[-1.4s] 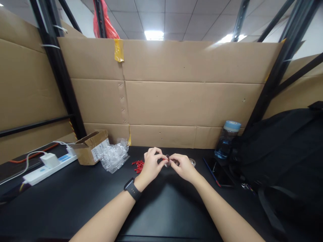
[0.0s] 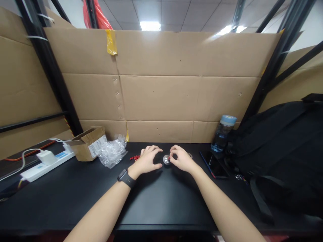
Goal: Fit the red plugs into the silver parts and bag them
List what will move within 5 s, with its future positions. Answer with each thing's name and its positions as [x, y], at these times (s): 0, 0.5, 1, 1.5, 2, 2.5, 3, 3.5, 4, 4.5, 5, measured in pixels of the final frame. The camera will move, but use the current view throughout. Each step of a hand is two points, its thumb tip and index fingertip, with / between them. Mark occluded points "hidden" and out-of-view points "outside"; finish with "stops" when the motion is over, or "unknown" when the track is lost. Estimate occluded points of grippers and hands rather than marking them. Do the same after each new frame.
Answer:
round silver disc: [167, 159] [174, 157] stops
round silver disc: hidden hidden [186, 156] [187, 156] [187, 156] [174, 152] [166, 154] [163, 153] [163, 154] [163, 153] [164, 158]
small red plug: [169, 158] [176, 155] stops
small red plug: hidden hidden hidden hidden hidden [156, 152] [163, 155] [163, 154] [162, 154] [162, 153] [165, 158]
left hand: [161, 165]/[164, 152] [134, 152]/[137, 151] [139, 155]/[140, 155] [145, 163]/[145, 159] [147, 158]/[147, 159] [157, 154]/[155, 153] [163, 156]/[164, 155] [163, 154]/[163, 156] [162, 154]/[163, 155] [161, 154]/[163, 155] [159, 153]/[161, 151]
right hand: [171, 158]/[171, 160] [177, 154]/[177, 156] [186, 157]/[184, 152] [188, 160]/[185, 153] [189, 161]/[185, 155] [176, 159]/[174, 150] [167, 161]/[168, 150] [164, 160]/[167, 150] [164, 160]/[166, 151] [164, 155]/[166, 155] [166, 158]/[167, 162]

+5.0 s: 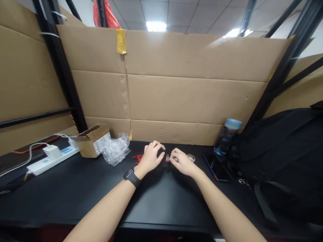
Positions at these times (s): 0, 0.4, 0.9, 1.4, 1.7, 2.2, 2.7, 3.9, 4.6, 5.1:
round silver disc: [191, 158] [191, 158] [191, 158] [191, 158] [190, 158] [190, 157] [178, 149] [168, 152] [167, 154] [169, 156]
small red plug: hidden hidden hidden hidden hidden hidden [158, 147] [165, 153] [166, 154] [167, 156]
left hand: [163, 153]/[165, 151] [171, 165]/[171, 161] [165, 157]/[163, 156] [147, 149]/[146, 150] [148, 155]/[146, 156] [148, 149]/[148, 151] [158, 147]/[159, 147] [167, 153]/[166, 153] [165, 155]/[165, 155] [167, 156]/[167, 156]
right hand: [170, 158]/[171, 163] [172, 160]/[172, 164] [172, 158]/[173, 162] [186, 153]/[185, 151] [190, 163]/[188, 155] [190, 162]/[188, 155] [178, 156]/[177, 147] [168, 160]/[168, 148] [167, 159]/[170, 158] [170, 157]/[170, 163]

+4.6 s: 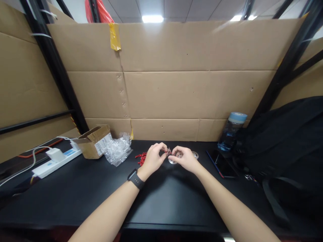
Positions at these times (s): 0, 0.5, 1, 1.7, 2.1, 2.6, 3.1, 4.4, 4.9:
left hand: [167, 153]/[167, 153] [169, 154]/[169, 155] [169, 162]/[174, 149] [169, 158]/[171, 157] [165, 153]/[166, 152] [155, 153]/[159, 151] [144, 151]/[149, 148] [170, 159]/[177, 157] [165, 156]/[166, 161]
right hand: [169, 158]/[172, 156] [172, 155]/[172, 161] [174, 155]/[172, 158] [176, 156]/[176, 158] [188, 150]/[186, 151] [193, 158]/[189, 152] [194, 158]/[189, 152] [194, 158]/[190, 153] [186, 153]/[184, 149]

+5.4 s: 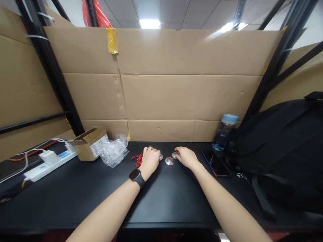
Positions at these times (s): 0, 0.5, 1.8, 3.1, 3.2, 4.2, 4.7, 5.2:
round silver disc: [176, 155] [177, 155] [166, 150] [174, 146] [173, 146] [173, 147] [175, 145] [176, 145]
round silver disc: [160, 157] [160, 150] [165, 150] [174, 147] [174, 148] [173, 149] [175, 148] [176, 147]
small red plug: [177, 153] [178, 153] hidden [170, 145] [170, 145] [170, 147] [172, 144] [173, 144]
small red plug: hidden [158, 149] [163, 149] [171, 147] [170, 147] [170, 148] [172, 146] [172, 146]
small clear plastic bag: hidden hidden hidden hidden hidden [120, 145] [130, 140] [161, 150]
left hand: [158, 155]/[159, 158] [157, 149]/[157, 150] [162, 149]/[163, 150] [121, 148]/[120, 144] [120, 150]/[121, 145] [113, 152]/[117, 143] [123, 139]/[127, 133] [154, 150]/[161, 151]
right hand: [177, 155]/[176, 153] [180, 152]/[180, 155] [167, 151]/[168, 152] [176, 146]/[176, 141] [176, 146]/[176, 141] [175, 147]/[175, 143] [177, 146]/[177, 141] [178, 145]/[178, 140]

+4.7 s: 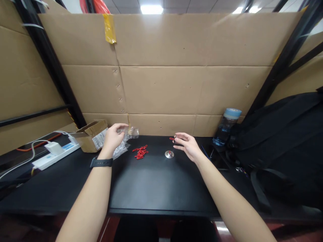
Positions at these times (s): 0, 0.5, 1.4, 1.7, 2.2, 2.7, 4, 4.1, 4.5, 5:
round silver disc: [175, 139] [175, 139] [165, 147] [171, 143] [174, 146] [176, 150] hidden hidden hidden hidden
round silver disc: [174, 141] [175, 140] [165, 148] [171, 145] [173, 148] [174, 151] hidden hidden hidden hidden
small clear plastic bag: [131, 133] [161, 144] [163, 144] [165, 147] stops
left hand: [123, 132]/[128, 127] [154, 144]/[161, 144] [156, 151]/[160, 153] [164, 156]/[163, 156] [166, 160]/[169, 159] [166, 165]/[172, 158] [164, 168]/[172, 161] [164, 168]/[172, 161] [164, 168]/[172, 162] [166, 167]/[170, 158]
right hand: [176, 139]/[176, 135] [177, 139]/[177, 134] [164, 153]/[164, 147] [171, 146]/[171, 140] [174, 151]/[171, 147] [175, 157]/[173, 153] [175, 155]/[171, 155] [174, 155]/[171, 155] [169, 152]/[171, 152] [173, 153]/[172, 152]

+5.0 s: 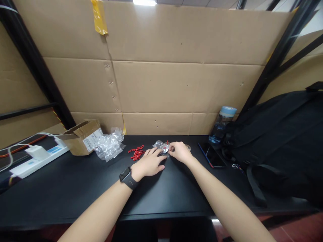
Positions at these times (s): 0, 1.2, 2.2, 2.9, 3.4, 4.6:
small clear plastic bag: [161, 147] [165, 157] [165, 156] [169, 156] [167, 152] [164, 152]
left hand: [164, 167]/[168, 158] [156, 178]/[169, 171] [155, 169]/[163, 167] [167, 162]/[166, 155] [163, 152]/[161, 154] [158, 150]/[162, 150]
right hand: [171, 152]/[170, 151] [167, 158]/[170, 152] [166, 155]/[168, 150] [175, 158]/[171, 151] [169, 154]/[169, 154] [173, 152]/[168, 147]

